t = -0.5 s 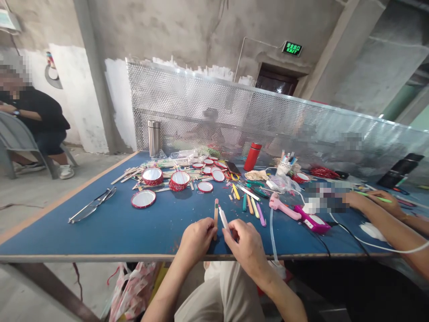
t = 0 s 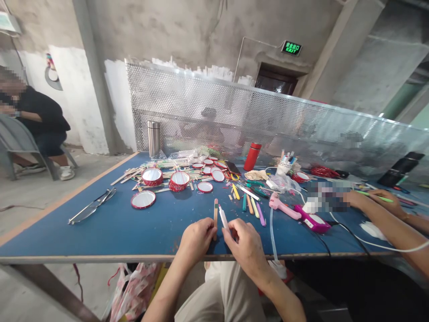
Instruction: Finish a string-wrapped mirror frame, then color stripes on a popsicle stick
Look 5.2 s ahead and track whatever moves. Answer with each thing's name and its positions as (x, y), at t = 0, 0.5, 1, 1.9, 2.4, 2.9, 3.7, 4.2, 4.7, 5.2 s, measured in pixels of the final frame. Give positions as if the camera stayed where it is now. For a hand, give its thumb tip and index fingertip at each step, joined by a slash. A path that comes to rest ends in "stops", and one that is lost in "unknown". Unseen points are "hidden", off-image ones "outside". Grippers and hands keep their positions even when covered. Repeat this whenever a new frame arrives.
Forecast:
white marker with pink end: (224, 219) (231, 224) (239, 220) (253, 209) (250, 205) (246, 205) (234, 231) (232, 230) (232, 229) (237, 229)
right hand: (226, 227)/(228, 235) (233, 225)/(229, 215) (233, 220)/(231, 217) (258, 211)/(249, 209) (252, 208)/(248, 209) (244, 210)/(239, 201) (227, 223)/(227, 222) (226, 223)/(226, 222) (226, 222)/(225, 222) (229, 222)/(229, 220)

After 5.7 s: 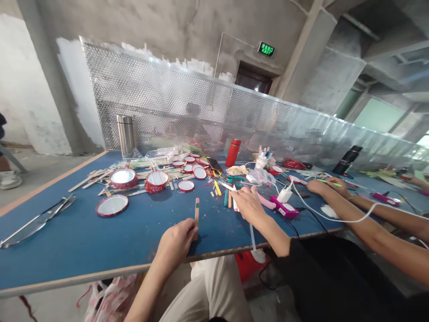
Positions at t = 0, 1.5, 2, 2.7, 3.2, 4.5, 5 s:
purple marker: hidden (230, 219) (229, 219) (213, 232) stops
right hand: (237, 199)/(231, 199) (228, 203)/(229, 203) (219, 205)/(215, 203) (207, 223)/(202, 220) stops

